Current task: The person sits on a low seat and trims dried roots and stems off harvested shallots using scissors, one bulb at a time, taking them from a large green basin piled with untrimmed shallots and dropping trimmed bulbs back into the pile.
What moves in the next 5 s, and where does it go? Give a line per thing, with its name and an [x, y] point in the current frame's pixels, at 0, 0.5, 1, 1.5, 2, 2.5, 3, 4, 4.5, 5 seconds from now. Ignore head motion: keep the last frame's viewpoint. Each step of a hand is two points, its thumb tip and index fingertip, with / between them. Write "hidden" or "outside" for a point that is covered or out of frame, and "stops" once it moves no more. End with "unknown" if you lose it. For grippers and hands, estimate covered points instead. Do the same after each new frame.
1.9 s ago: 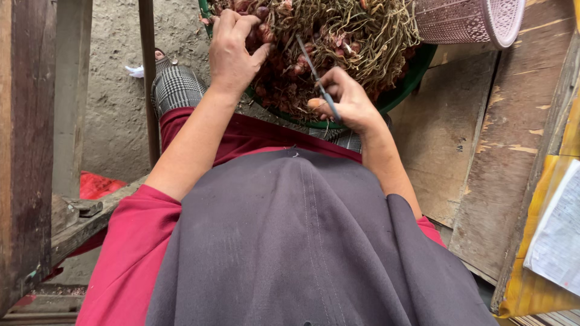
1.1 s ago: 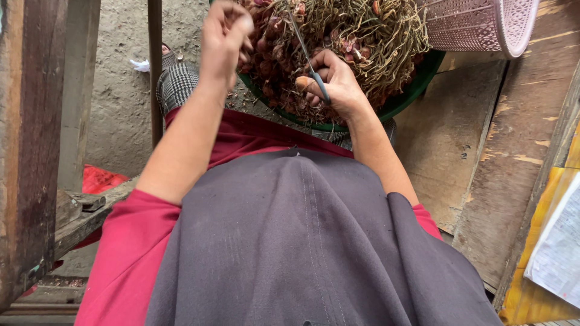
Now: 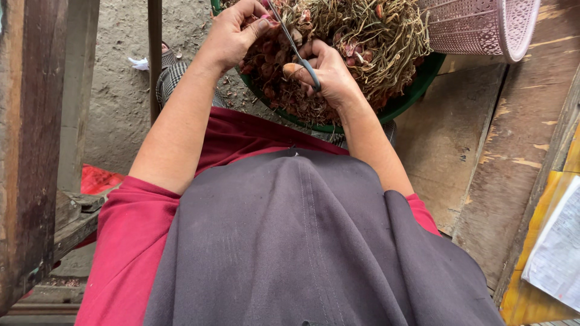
grey-handled scissors: [299, 56] [300, 56] [311, 65] [304, 69] [306, 63] [333, 59] [333, 69] [306, 70] [294, 73] [319, 75]
purple shallot: [267, 18] [270, 24] [261, 20] [256, 22] [261, 36] outside hidden hidden hidden hidden
small red shallot: hidden hidden hidden hidden hidden hidden hidden [257, 39] [264, 51] [268, 23]
left hand: [271, 20]/[270, 18] [274, 22]/[274, 18] [275, 27]/[270, 10] [271, 31]/[266, 18] [277, 40]/[273, 30] outside [246, 4]/outside [267, 37]/[261, 28] [274, 55]/[266, 46] [284, 22]/[280, 12]
right hand: [284, 68]/[298, 58] [284, 70]/[301, 58] [296, 74]/[309, 65] [295, 93]/[313, 73] [292, 77]/[311, 68] [317, 69]/[331, 55] [317, 81]/[333, 64] [291, 81]/[304, 68] [282, 88]/[297, 73] [306, 90]/[320, 77]

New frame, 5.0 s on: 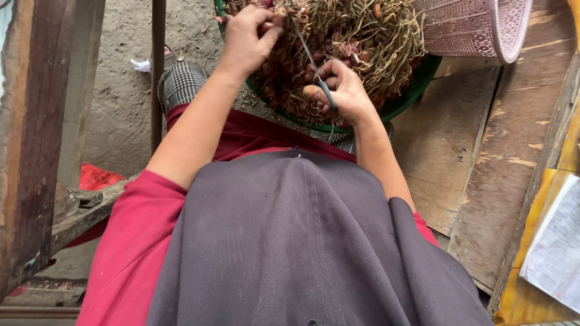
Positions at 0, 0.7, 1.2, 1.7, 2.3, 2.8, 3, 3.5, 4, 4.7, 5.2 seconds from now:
grey-handled scissors: [318, 76] [311, 68] [309, 85] [304, 79] [325, 72] [356, 60] [356, 71] [324, 82] [328, 82] [313, 83] [310, 85]
dark red shallot: hidden [256, 37] [254, 40] [266, 45] hidden hidden hidden hidden hidden hidden hidden
small shallot with dry stem: hidden hidden hidden hidden hidden hidden [310, 5] [294, 36] [283, 31] [278, 51] [288, 61]
left hand: [285, 25]/[280, 15] [259, 33]/[257, 28] [271, 44]/[265, 38] [279, 56]/[271, 47] unknown
right hand: [306, 90]/[319, 78] [297, 77]/[310, 67] [298, 99]/[309, 86] [293, 92]/[305, 79] [311, 81]/[326, 69] [342, 63]/[353, 54] [341, 80]/[351, 63] [311, 97]/[321, 82] [315, 95]/[327, 76] [304, 101]/[312, 83] [297, 99]/[315, 83]

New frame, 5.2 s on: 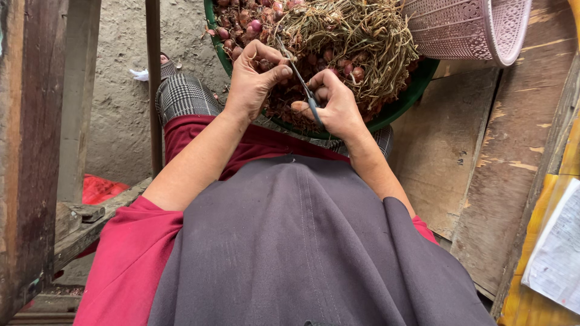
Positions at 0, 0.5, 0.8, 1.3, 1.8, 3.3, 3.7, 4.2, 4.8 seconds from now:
grey-handled scissors: [306, 91] [325, 83] [319, 86] [312, 80] [319, 84] [452, 73] [335, 120] [363, 103] [364, 116]
small brownish shallot: hidden hidden [277, 16] [283, 55] [275, 26] hidden hidden hidden hidden
pink shallot: hidden hidden hidden hidden hidden hidden [316, 92] [259, 29] hidden
left hand: [289, 68]/[275, 60] [302, 1]/outside [284, 23]/[282, 12] [274, 53]/[275, 45] [281, 33]/[276, 21] [322, 80]/[319, 65] [319, 95]/[309, 87] [274, 13]/[259, 9] [317, 58]/[331, 40]
right hand: [293, 107]/[311, 90] [309, 96]/[326, 78] [308, 102]/[319, 87] [299, 91]/[312, 79] [309, 97]/[318, 84] [435, 36]/[463, 15] [330, 136]/[337, 124] [350, 117]/[359, 103] [353, 132]/[362, 116]

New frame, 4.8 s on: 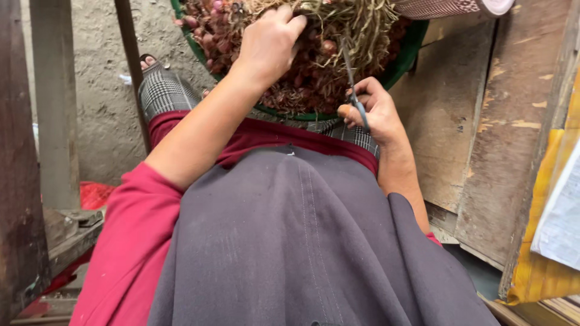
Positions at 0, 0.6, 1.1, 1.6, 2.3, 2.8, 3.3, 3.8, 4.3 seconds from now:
grey-handled scissors: [353, 92] [323, 98] [309, 94] [303, 101] [291, 87] [307, 97] [312, 88] [319, 83] [320, 87]
small red shallot: hidden [282, 47] [285, 67] [285, 71] hidden hidden hidden hidden hidden
small shallot with dry stem: hidden hidden hidden hidden hidden [277, 52] [287, 62] hidden hidden
left hand: [295, 36]/[306, 15] [283, 48]/[275, 42] [289, 69]/[278, 64] [287, 73]/[278, 72] [260, 47]/[259, 29] [273, 49]/[273, 44] [285, 57]/[283, 55] [287, 43]/[278, 42] [287, 50]/[279, 49]
right hand: [343, 111]/[352, 93] [316, 117]/[322, 101] [301, 110]/[309, 94] [290, 112]/[301, 93] [283, 107]/[292, 94] [301, 116]/[306, 102] [301, 101]/[311, 87] [308, 96]/[317, 80] [313, 105]/[320, 91]

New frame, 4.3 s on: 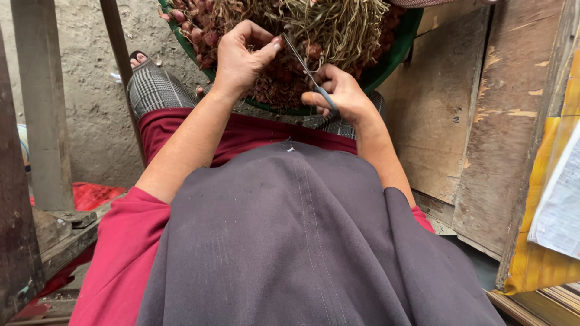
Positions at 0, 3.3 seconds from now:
grey-handled scissors: [314, 81] [358, 27]
right hand: [307, 98]/[314, 84] [341, 31]/outside

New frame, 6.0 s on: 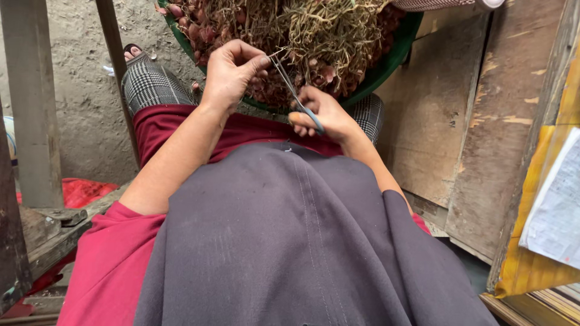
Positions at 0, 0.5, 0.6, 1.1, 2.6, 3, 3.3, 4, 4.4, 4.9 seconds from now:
grey-handled scissors: [297, 100] [343, 83] [349, 85] [323, 100] [347, 74] [321, 94] [320, 93] [333, 113] [333, 108] [331, 114]
pink shallot: hidden hidden hidden hidden [306, 45] [294, 70] [292, 68] hidden hidden hidden
small brownish shallot: hidden hidden hidden hidden hidden hidden hidden [284, 71] [297, 71] [289, 69]
left hand: [267, 58]/[261, 58] [295, 66]/[292, 57] [310, 64]/[301, 53] [291, 60]/[288, 56] [308, 48]/[299, 37] [297, 69]/[288, 66] [295, 69]/[286, 68] [290, 70]/[288, 61] [301, 66]/[296, 58] [294, 70]/[290, 70]
right hand: [292, 115]/[296, 105] [327, 96]/[337, 81] [335, 100]/[345, 85] [318, 117]/[320, 104] [334, 88]/[344, 70] [311, 109]/[321, 96] [310, 106]/[320, 91] [325, 130]/[332, 113] [325, 126]/[334, 109] [324, 131]/[331, 115]

